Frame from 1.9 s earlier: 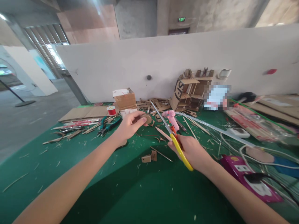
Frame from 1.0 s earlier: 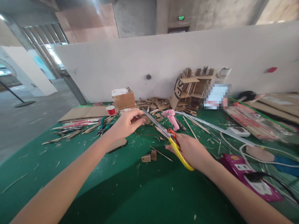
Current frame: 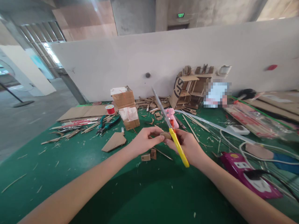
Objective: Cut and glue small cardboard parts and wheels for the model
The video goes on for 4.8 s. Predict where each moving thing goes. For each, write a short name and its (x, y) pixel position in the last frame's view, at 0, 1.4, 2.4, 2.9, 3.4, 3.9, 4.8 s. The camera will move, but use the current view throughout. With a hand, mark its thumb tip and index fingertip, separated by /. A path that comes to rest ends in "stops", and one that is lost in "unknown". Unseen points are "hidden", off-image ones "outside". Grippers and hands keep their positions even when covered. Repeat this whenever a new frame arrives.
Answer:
yellow and orange scissors: (172, 131) (172, 136) (169, 138) (172, 134) (171, 138) (171, 138) (169, 135)
round cardboard wheel: (166, 135) (149, 120) (145, 117) (143, 114) (145, 116) (145, 116) (150, 121)
left hand: (167, 138)/(167, 138) (152, 119)/(151, 121) (147, 116)/(146, 115) (145, 114)/(145, 114) (147, 115)/(147, 116) (146, 116)/(147, 116) (152, 121)/(151, 122)
right hand: (162, 142)/(166, 136) (166, 141)/(169, 143) (163, 144)/(173, 147) (166, 140)/(176, 147) (166, 145)/(175, 147) (167, 143)/(177, 148) (162, 143)/(167, 141)

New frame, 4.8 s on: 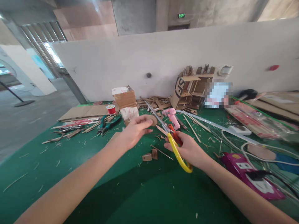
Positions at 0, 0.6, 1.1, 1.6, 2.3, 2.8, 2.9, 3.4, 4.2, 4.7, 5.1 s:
yellow and orange scissors: (170, 135) (177, 131) (175, 133) (172, 137) (174, 134) (172, 137) (173, 137) (172, 136) (173, 135) stops
round cardboard wheel: (152, 121) (166, 135) (150, 118) (147, 117) (148, 117) (148, 116) (148, 116) (148, 117) (147, 139) stops
left hand: (154, 121)/(153, 122) (170, 140)/(168, 137) (150, 116)/(151, 117) (147, 115)/(149, 115) (147, 115)/(150, 116) (148, 114)/(149, 112) (148, 115)/(149, 113) (148, 116)/(150, 115) (150, 138)/(147, 138) (146, 146)/(147, 144) (147, 144)/(150, 140)
right hand: (164, 143)/(168, 141) (167, 140)/(171, 135) (169, 139)/(174, 141) (167, 142)/(176, 146) (167, 140)/(178, 146) (167, 142)/(177, 147) (168, 142)/(178, 147) (167, 141)/(174, 145) (166, 140)/(178, 144) (176, 139)/(184, 140) (176, 137)/(175, 132)

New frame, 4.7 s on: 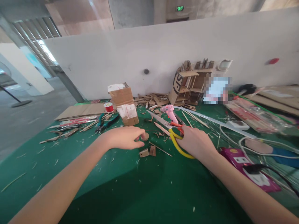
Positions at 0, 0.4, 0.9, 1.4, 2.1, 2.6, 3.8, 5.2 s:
yellow and orange scissors: (172, 131) (170, 130) (177, 135) stops
round cardboard wheel: (145, 136) (144, 137) (144, 137) (146, 137) (147, 136) (147, 137) (147, 136) (146, 122)
thin wooden stick: (160, 149) (160, 149) (164, 142) (153, 123) (147, 128) hidden hidden (151, 127)
left hand: (144, 144)/(145, 141) (145, 141)/(148, 137) (144, 142)/(149, 133) (145, 142)/(148, 136) (146, 142)/(148, 131) (146, 141)/(147, 131) (146, 141)/(146, 132) (145, 127)/(148, 113)
right hand: (174, 135)/(182, 136) (174, 133)/(173, 128) (171, 145)/(169, 146) (157, 119)/(154, 127) (151, 119)/(152, 127) (147, 121)/(152, 129) unknown

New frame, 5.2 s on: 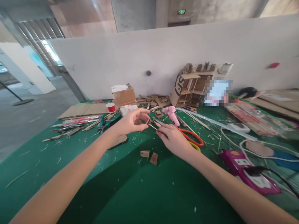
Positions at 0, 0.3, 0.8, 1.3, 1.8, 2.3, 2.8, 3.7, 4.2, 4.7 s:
round cardboard wheel: (149, 122) (154, 128) (158, 130) (152, 127) (150, 126) (150, 127) (149, 127) (149, 130) (142, 119) (146, 120)
thin wooden stick: (154, 128) (155, 136) (157, 139) (152, 136) (150, 136) (150, 136) (150, 136) (150, 137) (145, 123) (150, 123)
left hand: (148, 127)/(150, 114) (155, 133)/(158, 125) (162, 133)/(162, 127) (154, 119)/(153, 125) (152, 118)/(150, 124) (151, 120)/(149, 126) (150, 120)/(149, 126) (152, 123)/(149, 129) (144, 116)/(146, 115) (151, 118)/(150, 120)
right hand: (158, 132)/(156, 135) (154, 141)/(155, 143) (161, 120)/(160, 135) (153, 116)/(152, 133) (152, 117)/(148, 128) (153, 118)/(146, 128) (153, 118)/(146, 129) (150, 122)/(148, 131) (148, 128)/(148, 129) (148, 125)/(149, 132)

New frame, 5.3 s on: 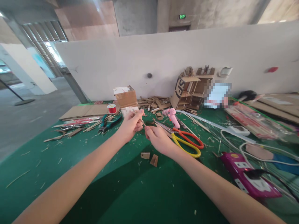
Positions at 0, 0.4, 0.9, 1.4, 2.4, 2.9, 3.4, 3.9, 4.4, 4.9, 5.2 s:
round cardboard wheel: (140, 118) (137, 114) (133, 109) (128, 102) hidden hidden hidden hidden (151, 130) (155, 134) (157, 138)
thin wooden stick: (143, 123) (143, 123) (144, 124) (161, 121) (154, 137) (154, 138) (153, 141) (154, 136) (157, 134) (159, 138) (155, 137)
left hand: (145, 109)/(144, 116) (145, 106)/(143, 113) (144, 103)/(142, 112) (133, 99)/(131, 103) (144, 130)/(147, 128) (145, 134)/(145, 133) (144, 136)/(144, 136) (148, 139)/(147, 134) (155, 140)/(158, 127) (159, 144)/(165, 129) (163, 149)/(167, 136)
right hand: (146, 127)/(149, 138) (146, 127)/(151, 140) (149, 129)/(155, 145) (165, 132)/(163, 148) (161, 144)/(169, 153) (161, 141)/(167, 152) (159, 145)/(162, 154) (163, 140)/(163, 142) (163, 137)/(159, 138) (162, 136)/(164, 144) (161, 139)/(162, 148)

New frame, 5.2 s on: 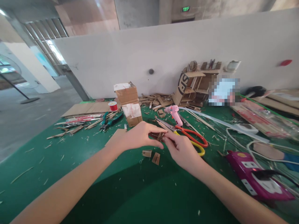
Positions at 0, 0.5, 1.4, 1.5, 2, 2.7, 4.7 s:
yellow and orange scissors: (184, 135) (184, 135) (169, 129) (166, 126) (149, 115) (148, 118) (148, 118)
round cardboard wheel: (159, 136) (149, 132) (143, 137) stops
thin wooden stick: (156, 135) (157, 135) (150, 139) stops
cardboard box model with white labels: (128, 104) (128, 104) (128, 103) (128, 104) (120, 103) stops
left hand: (165, 147)/(169, 134) (152, 140)/(152, 132) (130, 110)/(118, 93) (134, 112)/(126, 99) (125, 111)/(120, 104) (105, 95)/(81, 78) (119, 136)/(113, 140)
right hand: (163, 137)/(164, 146) (165, 140)/(162, 134) (170, 137)/(174, 131) (165, 131)/(169, 130) (141, 118)/(147, 112) (161, 132)/(161, 128) (167, 138)/(164, 132)

